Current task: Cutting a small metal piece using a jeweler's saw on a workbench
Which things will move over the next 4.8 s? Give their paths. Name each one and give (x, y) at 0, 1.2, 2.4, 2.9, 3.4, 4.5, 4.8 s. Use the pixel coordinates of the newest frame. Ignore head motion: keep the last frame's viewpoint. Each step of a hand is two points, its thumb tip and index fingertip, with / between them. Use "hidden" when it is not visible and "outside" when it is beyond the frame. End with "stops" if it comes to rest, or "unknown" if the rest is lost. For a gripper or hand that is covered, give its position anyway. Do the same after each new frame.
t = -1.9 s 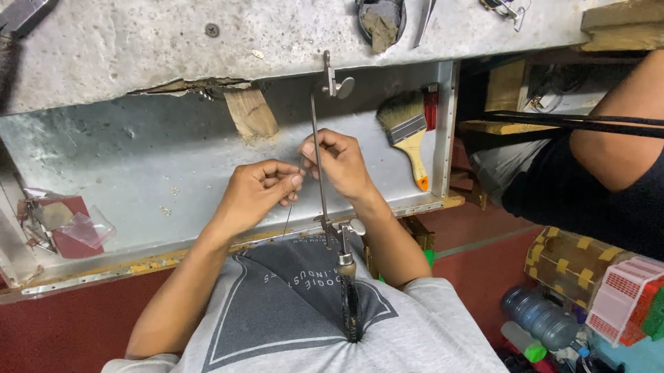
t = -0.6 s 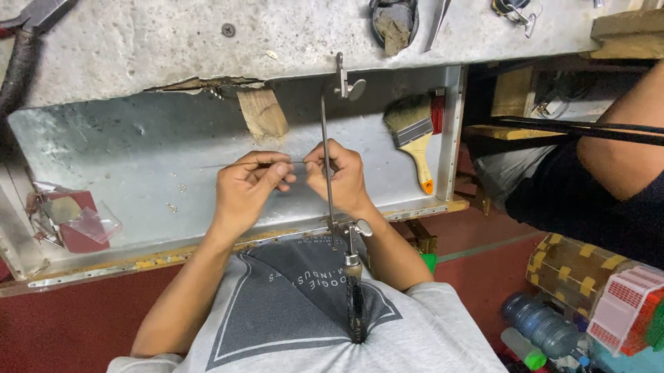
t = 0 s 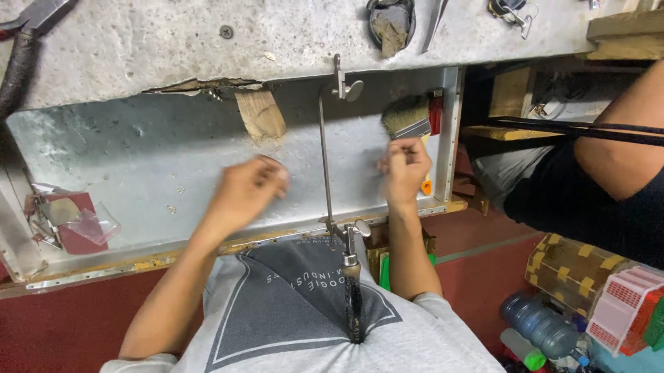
thin saw blade: hidden hidden (343, 205) (346, 181) (346, 190) (361, 165) hidden
left hand: (282, 173)/(282, 173) (314, 216)/(321, 220) (330, 211)/(340, 223) (331, 216)/(340, 224) (328, 211)/(333, 218) (331, 212)/(325, 228) (328, 207)/(320, 225)
right hand: (392, 146)/(390, 145) (357, 160)/(354, 157) (348, 165)/(348, 183) (349, 171)/(340, 181) (348, 169)/(351, 157) (353, 173)/(345, 174) (338, 197)/(334, 182)

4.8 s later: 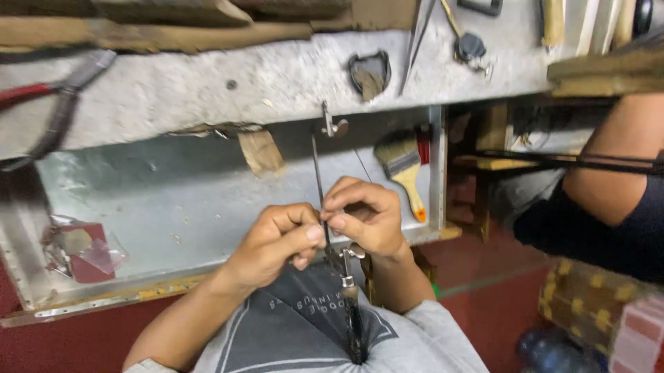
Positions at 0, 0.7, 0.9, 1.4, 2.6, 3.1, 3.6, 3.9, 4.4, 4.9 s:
thin saw blade: hidden hidden hidden hidden hidden hidden hidden (351, 174) (347, 185) (340, 194)
left hand: (321, 227)/(314, 245) (321, 223)/(314, 236) (323, 223)/(321, 224) (320, 216)/(310, 231) (319, 217)/(310, 229) (319, 214)/(309, 229) (317, 215)/(309, 228) (318, 214)/(308, 228) (323, 221)/(320, 228) (337, 179)/(340, 188)
right hand: (329, 218)/(326, 204) (332, 210)/(330, 204) (333, 211)/(334, 211) (329, 213)/(327, 204) (327, 211)/(327, 198) (325, 209)/(327, 197) (328, 208)/(329, 195) (325, 208)/(328, 194) (333, 203)/(335, 214) (325, 227)/(337, 239)

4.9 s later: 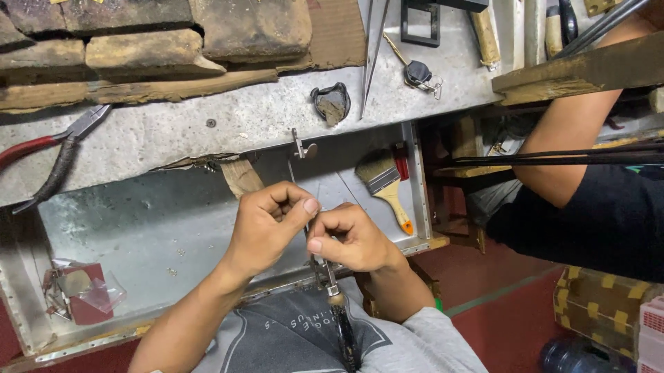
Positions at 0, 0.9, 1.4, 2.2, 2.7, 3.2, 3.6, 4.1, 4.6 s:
jeweler's saw with black handle: (316, 261) (330, 244) (336, 238) (333, 243) (340, 245) (339, 248) (335, 232) stops
thin saw blade: (315, 212) (329, 207) (332, 207) (335, 199) (336, 198) (335, 199) (335, 201) stops
left hand: (311, 199)/(316, 207) (325, 178)/(332, 187) (325, 172)/(335, 178) (337, 209)/(340, 219) (346, 238)/(347, 246) (345, 239)/(346, 248) (343, 243)/(345, 251) stops
right hand: (304, 244)/(318, 254) (364, 178)/(356, 182) (351, 148)/(347, 143) (347, 146)/(340, 169) (354, 231)/(358, 247) (355, 225)/(354, 226) (343, 147)/(338, 141) (338, 150)/(334, 145) (342, 134)/(330, 170)

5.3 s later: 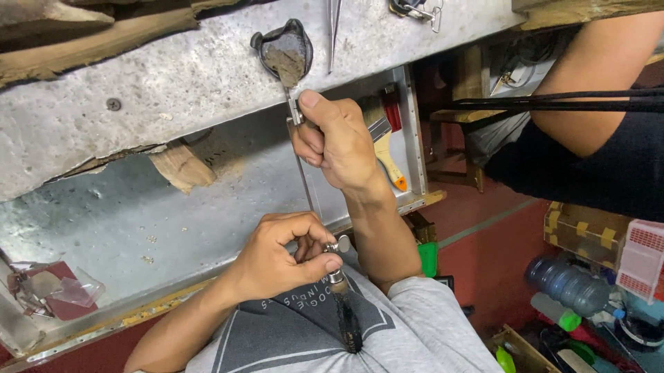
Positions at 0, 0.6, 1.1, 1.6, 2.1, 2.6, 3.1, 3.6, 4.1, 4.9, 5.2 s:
jeweler's saw with black handle: (319, 216) (294, 231) (291, 229) (287, 233) (290, 240) (298, 249) (390, 204) (305, 131) (335, 128) (390, 163) (397, 154)
thin saw blade: hidden hidden (291, 192) (291, 197) (290, 193) (295, 198) hidden hidden hidden (354, 230) (357, 223)
pliers with red and black handles: outside outside outside outside outside outside outside outside outside outside (51, 205)
small gold metal piece: (165, 117) (165, 117) (165, 117) (165, 117) (165, 117) (196, 180) (225, 238) (223, 237) (223, 224) (246, 214) (251, 210)
left hand: (338, 257)/(331, 247) (299, 250)/(311, 245) (297, 243)/(308, 250) (296, 249)/(302, 255) (177, 182)/(168, 172) (181, 127)/(157, 130) (218, 252)/(226, 232) (215, 242)/(220, 232) (197, 231)/(207, 235) outside outside
right hand: (308, 94)/(319, 150) (287, 144)/(289, 184) (334, 276)/(329, 251) (311, 276)/(304, 251) (316, 270)/(317, 250) (338, 338)/(346, 295) (357, 270)/(345, 253) (254, 212)/(256, 209) (232, 223)/(237, 213) (248, 218)/(252, 210) (253, 213)/(256, 205)

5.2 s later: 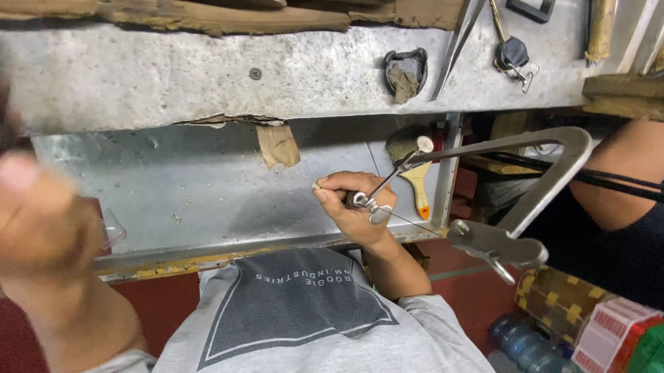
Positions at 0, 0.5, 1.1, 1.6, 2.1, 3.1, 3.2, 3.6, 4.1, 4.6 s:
jeweler's saw with black handle: (477, 171) (475, 164) (413, 171) (308, 161) (303, 159) (341, 154) (343, 150) (338, 155) (332, 156) (321, 156)
thin saw blade: (417, 225) (402, 221) hidden hidden hidden hidden hidden hidden hidden hidden
pliers with red and black handles: (152, 126) (268, 201) (263, 191) (270, 183) (272, 184) (266, 183) (264, 183) (254, 188) (261, 190) (255, 186)
small gold metal piece: (315, 186) (312, 179) (292, 162) (288, 162) (282, 166) (282, 165) (282, 166) (283, 165) (285, 164) (269, 160)
left hand: (44, 153)/(36, 99) (263, 215)/(284, 176) (264, 210)/(273, 170) (263, 207)/(269, 170) (260, 216)/(267, 168) (252, 208)/(264, 163) (251, 208)/(264, 163) (241, 208)/(260, 166) (244, 215)/(265, 172) (249, 209)/(253, 166)
right hand: (317, 190)/(322, 183) (314, 180)/(320, 175) (326, 176)/(318, 150) (303, 184)/(302, 171) (293, 180)/(302, 181) (294, 175)/(306, 185) (289, 177)/(311, 187) (295, 177)/(301, 185) (298, 172)/(313, 185) (290, 170)/(303, 183)

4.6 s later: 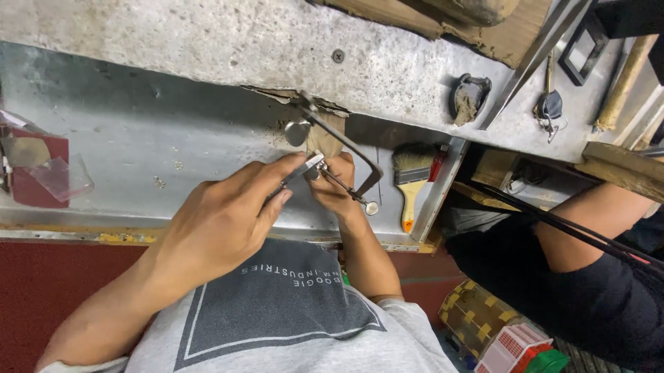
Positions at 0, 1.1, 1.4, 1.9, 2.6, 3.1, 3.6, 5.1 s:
jeweler's saw with black handle: (340, 155) (331, 172) (321, 157) (317, 169) (321, 167) (317, 170) (322, 172) (342, 161)
pliers with red and black handles: (293, 176) (300, 172) (302, 167) (302, 166) (300, 168) (299, 170) (302, 170) (305, 169)
right hand: (305, 162)/(315, 178) (314, 165)/(319, 179) (318, 171)/(335, 179) (322, 165)/(322, 179) (318, 172)/(320, 187) (315, 170)/(324, 184) (315, 164)/(325, 182) (326, 157)/(314, 163)

